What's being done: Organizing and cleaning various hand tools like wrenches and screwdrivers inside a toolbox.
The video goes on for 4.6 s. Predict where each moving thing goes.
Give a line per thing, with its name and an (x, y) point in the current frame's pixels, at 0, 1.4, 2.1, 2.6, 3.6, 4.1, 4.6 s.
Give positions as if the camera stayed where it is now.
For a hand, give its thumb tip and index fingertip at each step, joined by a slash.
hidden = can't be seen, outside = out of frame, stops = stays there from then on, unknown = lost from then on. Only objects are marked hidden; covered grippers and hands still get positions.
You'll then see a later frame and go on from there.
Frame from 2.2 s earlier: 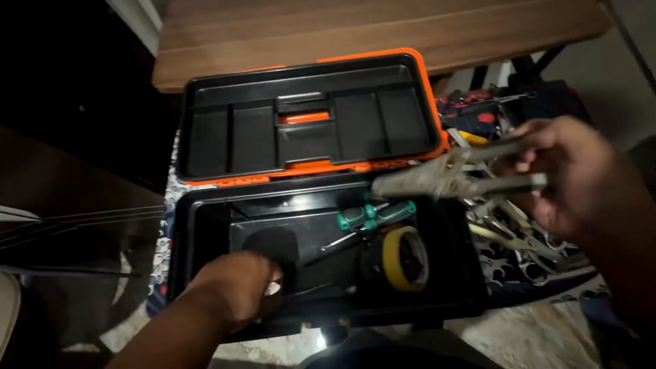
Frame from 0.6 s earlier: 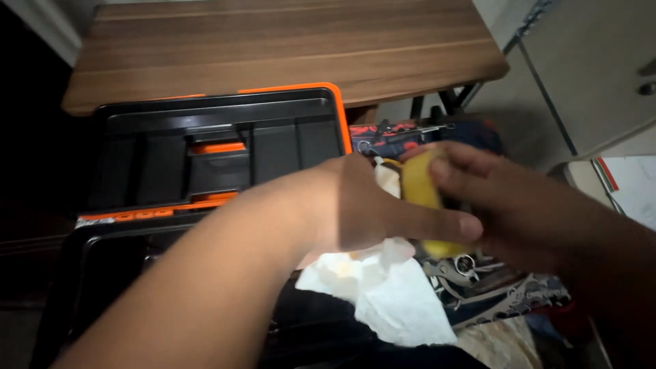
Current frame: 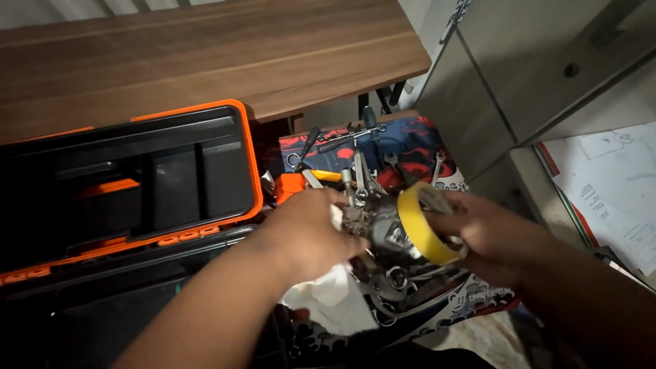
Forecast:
yellow tape roll: (430, 223) (433, 206) (434, 201) (434, 201) (439, 210) stops
bulky black plastic tool: (392, 230) (405, 201) stops
crumpled white tissue: (330, 295) (358, 324) (348, 342) (356, 344) (354, 324) (344, 315) (348, 326)
left hand: (373, 254)/(347, 211) (332, 266)/(333, 255) (328, 289)/(331, 246) (338, 287)/(346, 247) (330, 256)/(325, 236) (337, 261)/(330, 256) (344, 277)/(328, 263)
right hand: (424, 216)/(409, 210) (449, 188)/(438, 174) (457, 206)/(458, 184) (392, 266)/(392, 238) (441, 179)/(432, 169) (423, 174)/(422, 190) (425, 171)/(424, 180)

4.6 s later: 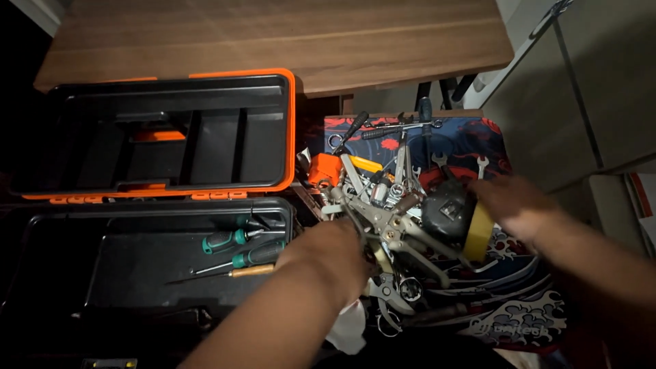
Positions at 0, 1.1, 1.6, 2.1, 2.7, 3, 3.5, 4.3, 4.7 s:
silver locking pliers: (396, 228) (417, 248) (444, 318) stops
yellow tape roll: (479, 232) hidden hidden hidden hidden (453, 230) (467, 220) (478, 222) (481, 220)
bulky black plastic tool: (448, 210) (446, 195) (443, 209) (446, 215) (436, 216) (432, 212) (447, 195) (448, 201) (441, 205)
crumpled white tissue: (348, 328) (385, 318) (351, 303) (286, 280) (304, 288) (384, 322) (379, 297) (376, 308) (373, 321)
L-shaped socket wrench: hidden hidden (373, 218) (366, 208) (353, 189) (397, 204) (432, 226) (436, 234) (426, 237)
left hand: (356, 277)/(343, 258) (367, 261)/(389, 234) (339, 241)/(338, 227) (355, 234)/(356, 217) (316, 226)/(317, 203) (387, 239)/(370, 235) (350, 242)/(330, 210) (369, 243)/(346, 228) (385, 267)/(358, 245)
right hand: (475, 184)/(471, 194) (428, 217)/(444, 166) (441, 247)/(418, 213) (440, 244)/(425, 213) (430, 230)/(420, 196) (454, 194)/(426, 182) (435, 206)/(450, 170) (459, 209)/(463, 187) (516, 168)/(478, 183)

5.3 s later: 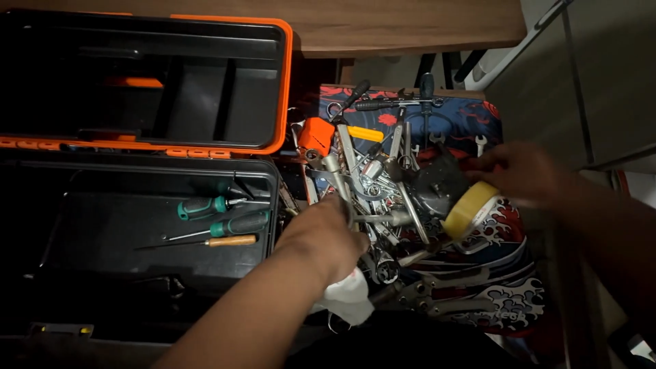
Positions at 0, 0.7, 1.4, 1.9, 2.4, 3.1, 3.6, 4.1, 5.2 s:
crumpled white tissue: (347, 297) (400, 334) (356, 300) (352, 286) (347, 273) (351, 276) (354, 227) (366, 221) (292, 212)
Y-shaped socket wrench: (354, 217) (439, 271) (431, 275) (431, 275) (431, 275) (431, 275) (431, 275) (431, 275) hidden
small combination wrench: (480, 147) (480, 147) (480, 147) (486, 156) (493, 164) (461, 162) (485, 151) (464, 173) (378, 168)
long offset ring wrench: (348, 154) (348, 154) (348, 154) (348, 154) (348, 154) (348, 154) (348, 154) (361, 176) (298, 154)
left hand: (361, 242)/(337, 220) (387, 280)/(411, 247) (325, 235)/(307, 219) (324, 233)/(311, 218) (337, 222)/(320, 219) (332, 209)/(323, 207) (361, 167)/(343, 172) (379, 170)/(358, 188) (258, 99)/(291, 129)
right hand: (472, 178)/(475, 171) (483, 176)/(492, 174) (483, 175)/(489, 184) (485, 168)/(496, 173) (493, 168)/(516, 173) (468, 166)/(468, 179) (491, 158)/(490, 174) (471, 178)/(472, 192) (353, 208)/(344, 186)

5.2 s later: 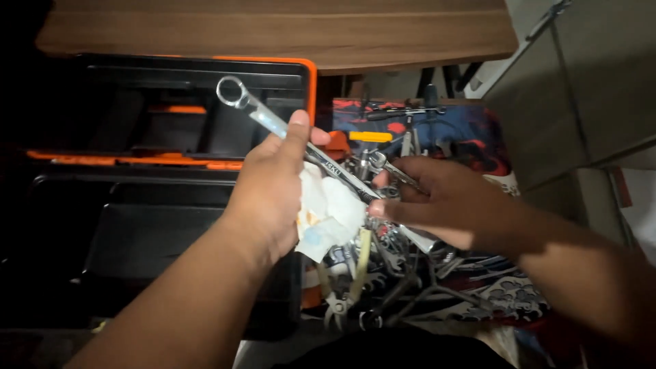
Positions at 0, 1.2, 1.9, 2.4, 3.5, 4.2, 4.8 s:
crumpled white tissue: (328, 213) (136, 288) (101, 299) hidden (46, 259) (37, 274) (29, 282)
small combination wrench: (400, 174) (229, 265) (245, 265) (256, 265) (242, 260) stops
long offset ring wrench: (328, 164) (196, 263) (177, 271) (179, 268) (173, 273) stops
cream-handled pruning shears: (341, 295) hidden hidden hidden hidden (359, 215) (377, 198)
small orange and white bottle: (311, 287) hidden hidden hidden hidden (368, 214) (411, 184)
left hand: (301, 117)/(326, 142) (163, 252)/(162, 264) (109, 264)/(124, 248) (135, 287)/(150, 268) (140, 265)/(149, 259) (138, 282)/(145, 256) (131, 265)/(140, 262)
right hand: (380, 209)/(370, 191) (215, 284)/(236, 269) (269, 294)/(222, 272) (256, 262)/(257, 262) (339, 263)/(344, 256) (340, 242)/(339, 213) (367, 206)/(380, 191)

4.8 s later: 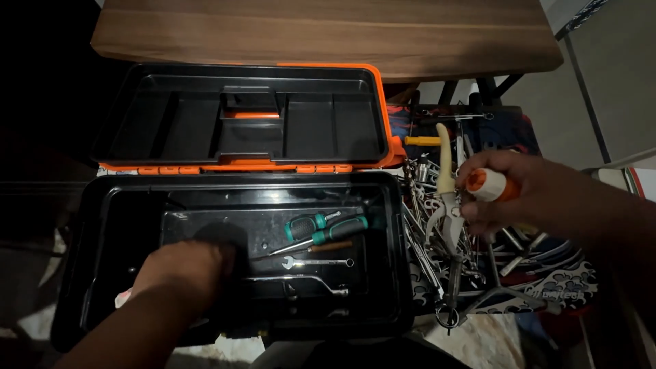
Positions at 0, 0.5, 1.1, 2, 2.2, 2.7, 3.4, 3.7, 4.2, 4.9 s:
crumpled white tissue: (124, 298) (121, 309) (129, 318) (301, 312) (391, 322) (434, 344) (219, 315) (213, 284) (191, 292) (199, 296)
cream-handled pruning shears: (451, 200) (478, 212) (467, 213) (476, 208) stops
small orange and white bottle: (490, 186) (503, 209) (452, 219) stops
slim clear-handled screwdriver: hidden hidden hidden hidden hidden (487, 271) (278, 226) (250, 215) (256, 217) (259, 210)
left hand: (217, 275)/(221, 272) (215, 278)/(209, 273) (229, 287)/(221, 277) (323, 246)/(314, 235) (441, 248)/(429, 240) (490, 278)/(456, 256) (271, 236)/(272, 233) (241, 222)/(250, 213) (227, 245)/(221, 218) (232, 249)/(236, 210)
right hand: (460, 208)/(462, 193) (489, 227)/(489, 209) (468, 243)/(466, 199) (507, 277)/(513, 284) (448, 279)/(473, 268) (502, 245)/(501, 255) (373, 250)/(364, 225) (326, 265)/(323, 267) (317, 300)/(303, 257) (309, 291)/(311, 252)

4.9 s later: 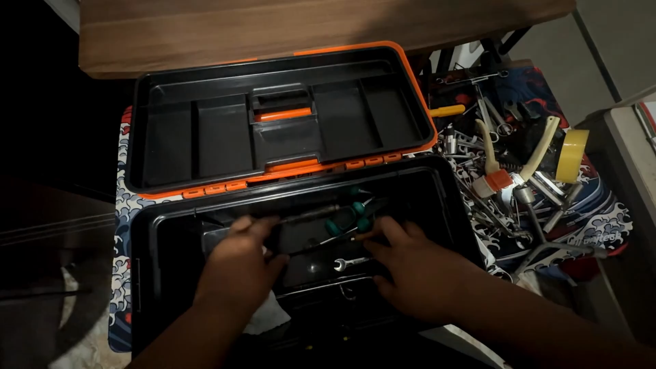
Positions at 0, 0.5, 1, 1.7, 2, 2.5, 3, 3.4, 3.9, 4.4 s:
crumpled white tissue: (266, 315) (264, 311) (278, 304) (295, 308) (312, 293) (227, 256) (268, 298) (248, 310) (252, 327) (209, 301)
slim clear-handled screwdriver: (302, 215) (302, 216) (310, 214) (331, 213) (336, 211) (343, 207) (259, 229) (240, 214) hidden hidden
wooden-handled awl: (359, 237) (353, 242) (354, 244) (354, 250) (354, 248) (359, 246) (349, 240) (341, 235) (343, 239) (339, 243)
left hand: (286, 260)/(278, 219) (259, 248)/(250, 228) (275, 243)/(268, 224) (303, 245)/(308, 219) (304, 237)/(305, 222) (295, 236)/(298, 224) (278, 227)/(271, 216) (251, 226)/(232, 229) (267, 244)/(267, 239) (295, 252)/(292, 249)
right hand: (380, 287)/(365, 246) (378, 285)/(373, 252) (376, 283)/(372, 252) (372, 286)/(367, 260) (378, 285)/(367, 257) (380, 278)/(374, 255) (379, 280)/(349, 241) (379, 284)/(347, 244) (395, 264)/(383, 250) (393, 266)/(360, 230)

